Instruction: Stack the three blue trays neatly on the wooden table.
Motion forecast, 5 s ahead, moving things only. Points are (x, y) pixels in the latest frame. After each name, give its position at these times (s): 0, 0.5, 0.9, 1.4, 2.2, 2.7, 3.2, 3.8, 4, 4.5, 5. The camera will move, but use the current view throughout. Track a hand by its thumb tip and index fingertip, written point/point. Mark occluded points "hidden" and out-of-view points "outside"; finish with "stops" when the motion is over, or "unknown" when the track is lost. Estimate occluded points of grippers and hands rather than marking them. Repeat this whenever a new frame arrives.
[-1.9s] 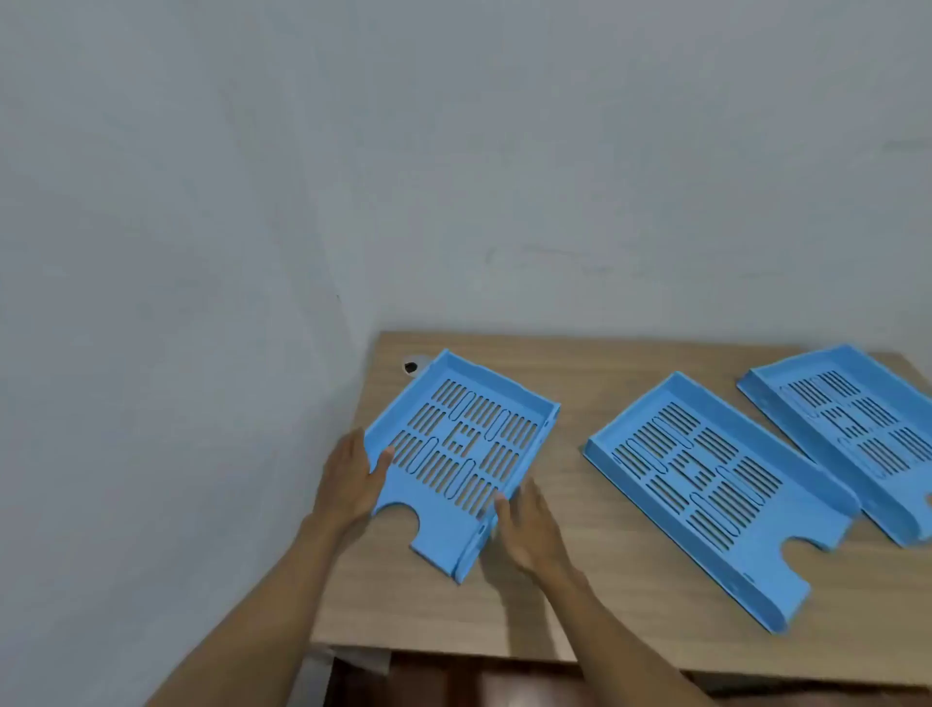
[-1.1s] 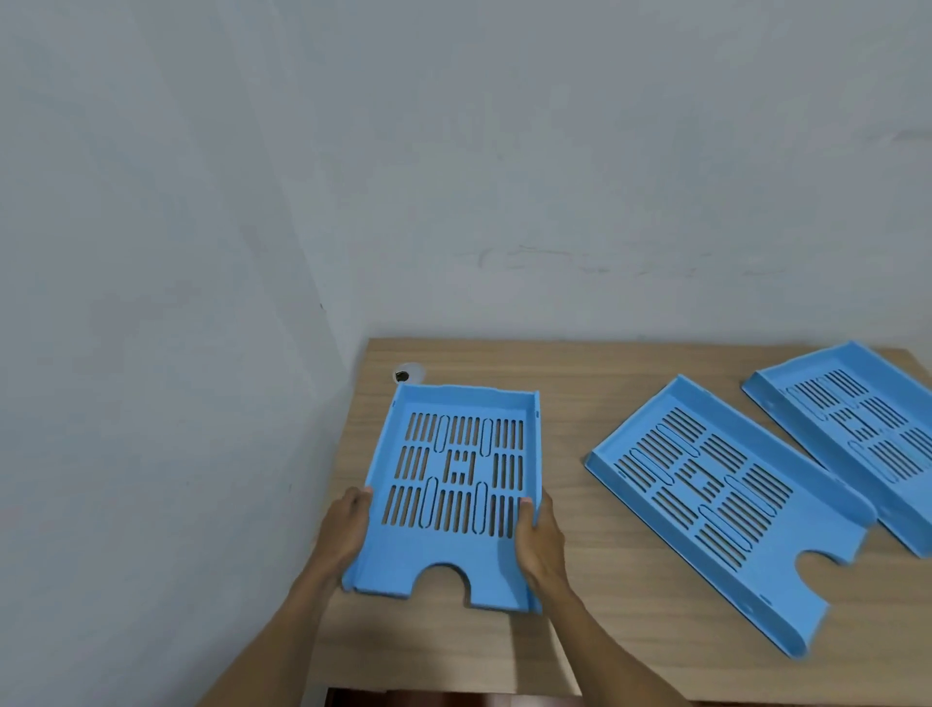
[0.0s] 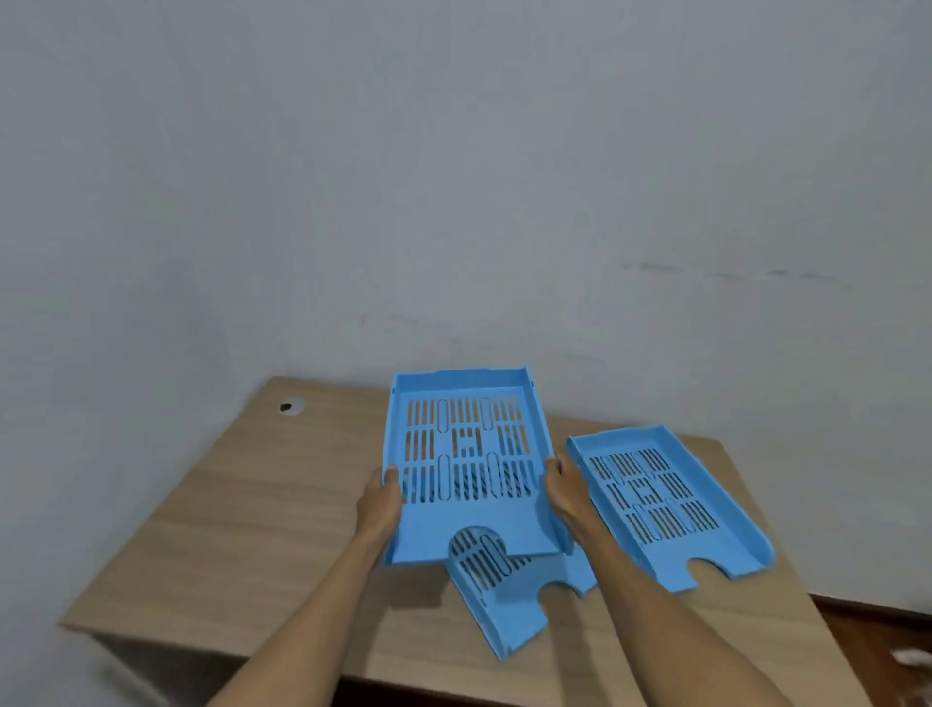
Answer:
blue plastic document tray: (469, 461) (520, 520) (513, 514) (492, 508) (452, 494) (461, 490) stops
left hand: (391, 469)/(398, 473) (469, 559)/(472, 552) (474, 553)/(475, 544) (435, 528)/(432, 520) (381, 484)/(392, 482) (393, 474)/(403, 475) (392, 463)/(398, 464) (574, 442)/(575, 450) (623, 477)/(615, 494) (643, 519)/(642, 530) (626, 478)/(628, 486)
right hand: (548, 456)/(552, 444) (595, 492)/(590, 477) (584, 486)/(574, 477) (568, 499)/(563, 496) (515, 504)/(512, 510) (528, 499)/(525, 500) (534, 484)/(543, 480) (691, 449)/(688, 445) (747, 468)/(744, 465) (737, 498)/(735, 504) (752, 489)/(743, 494)

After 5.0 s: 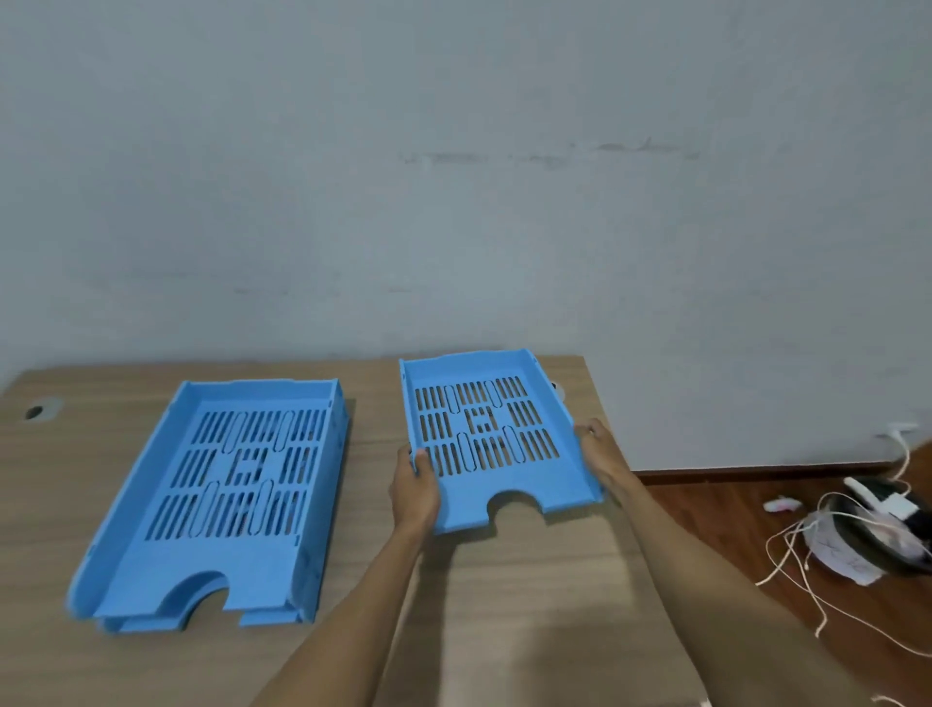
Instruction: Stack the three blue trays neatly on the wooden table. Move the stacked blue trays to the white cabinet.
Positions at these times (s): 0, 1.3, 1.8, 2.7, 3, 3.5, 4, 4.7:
blue plastic document tray: (236, 488) (236, 488) (236, 488) (229, 497) (227, 496) (235, 497) (238, 499) (180, 436)
blue plastic document tray: (245, 509) (245, 509) (245, 509) (239, 515) (237, 514) (245, 515) (248, 517) (194, 461)
blue plastic document tray: (489, 434) (201, 489) (209, 472) (208, 476) (207, 474) (217, 475) (221, 477) (147, 409)
left hand: (419, 449)/(429, 455) (56, 525)/(92, 518) (65, 501)/(99, 492) (52, 496)/(111, 512) (58, 497)/(123, 512) (74, 499)/(135, 517) (76, 498)/(146, 512) outside/(46, 430)
right hand: (576, 429)/(569, 435) (261, 507)/(268, 486) (270, 490)/(289, 479) (277, 465)/(266, 486) (276, 467)/(248, 494) (282, 467)/(258, 489) (281, 476)/(267, 493) (200, 412)/(173, 436)

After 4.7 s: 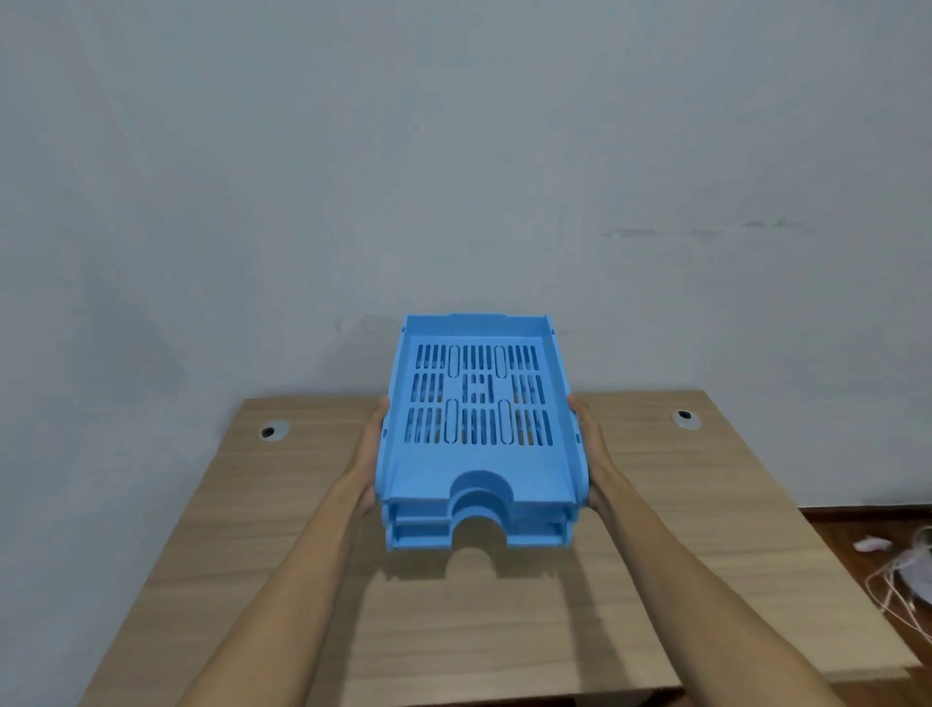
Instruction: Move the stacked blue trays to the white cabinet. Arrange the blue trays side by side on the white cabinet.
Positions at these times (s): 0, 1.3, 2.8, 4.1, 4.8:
blue plastic document tray: (479, 433) outside hidden hidden hidden
blue plastic document tray: (479, 455) outside hidden hidden hidden
blue plastic document tray: (479, 407) outside hidden hidden hidden
left hand: (396, 399)/(434, 417) outside unknown
right hand: (559, 400)/(527, 421) outside unknown

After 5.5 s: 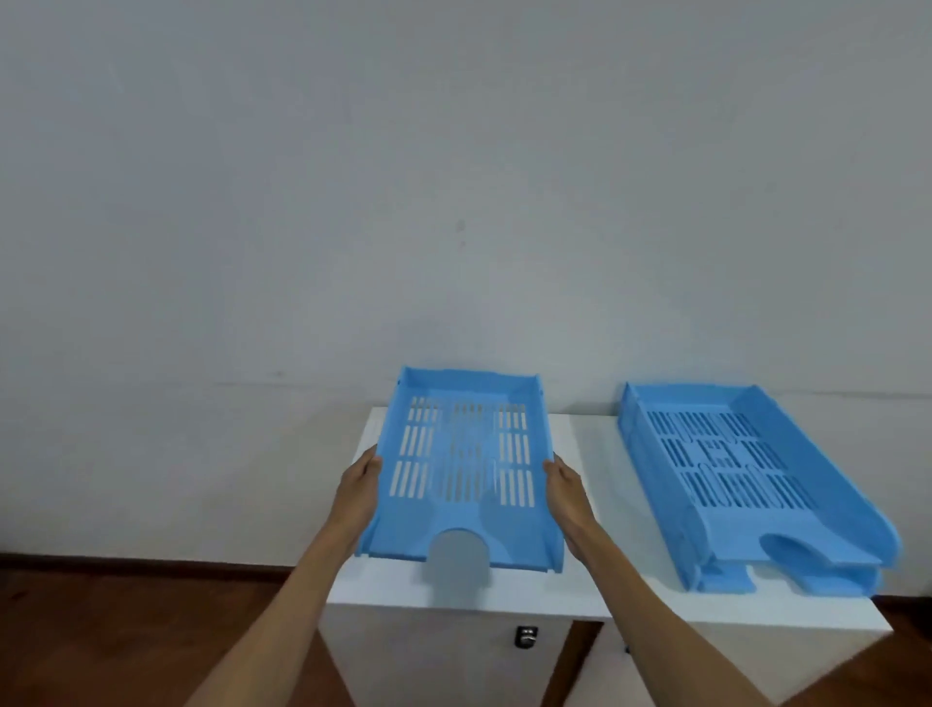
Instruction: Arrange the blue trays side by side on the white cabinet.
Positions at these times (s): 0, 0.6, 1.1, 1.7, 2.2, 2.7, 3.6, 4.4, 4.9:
blue plastic document tray: (731, 471) (731, 471) (731, 471) (731, 471) (731, 471) (732, 471) (715, 440) (560, 477) (566, 499)
blue plastic document tray: (463, 462) (419, 494) (417, 488) (405, 487) stops
left hand: (378, 459)/(400, 450) (335, 493)/(353, 486) (334, 485)/(344, 479) (478, 415)/(482, 416) (673, 446)/(646, 441) (701, 480)/(679, 467) (667, 457)/(666, 440) (498, 500)/(481, 472) (504, 523)/(484, 493)
right hand: (548, 462)/(531, 459) (495, 493)/(480, 482) (490, 481)/(474, 480) (621, 418)/(612, 402) (839, 424)/(820, 415) (852, 472)/(824, 478) (851, 465)/(821, 465) (663, 508)/(658, 479) (667, 532)/(666, 502)

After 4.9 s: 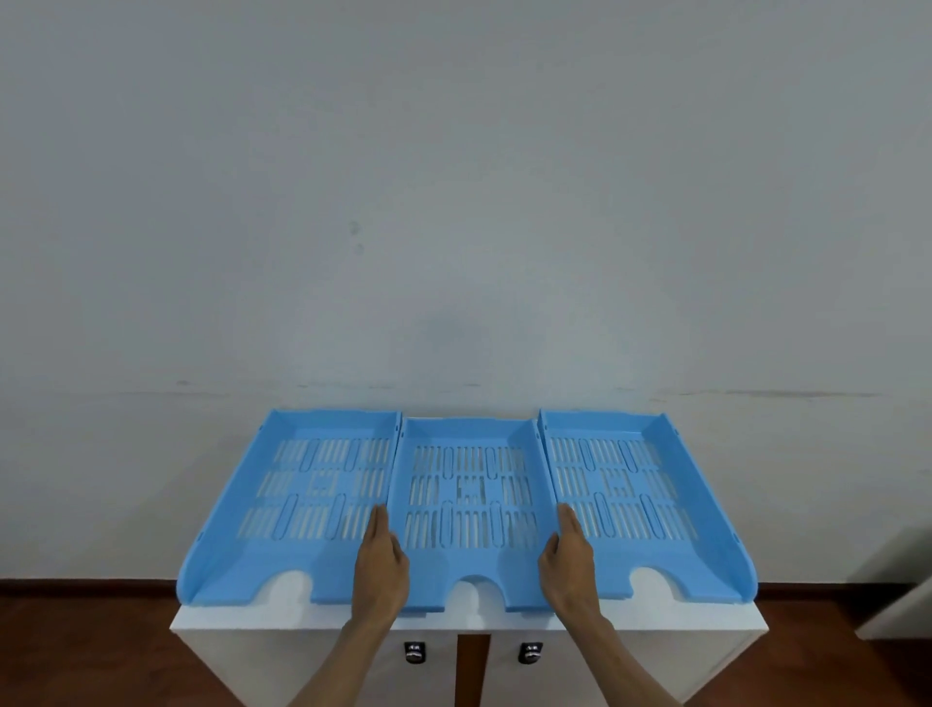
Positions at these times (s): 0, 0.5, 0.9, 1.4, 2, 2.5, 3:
blue plastic document tray: (470, 507) (469, 510) (470, 510) (469, 496) (468, 475) stops
blue plastic document tray: (628, 499) (628, 499) (628, 499) (621, 487) (614, 473) stops
blue plastic document tray: (309, 500) (309, 500) (309, 500) (314, 482) (317, 468) stops
left hand: (392, 536)/(376, 505) (401, 554)/(379, 504) (412, 554)/(387, 504) (405, 528)/(388, 482) (415, 504)/(397, 456) (404, 489)/(388, 463) (404, 487)/(391, 458)
right hand: (558, 540)/(562, 508) (534, 555)/(564, 498) (534, 557)/(561, 499) (531, 534)/(552, 483) (526, 501)/(549, 459) (531, 493)/(550, 467) (536, 493)/(548, 458)

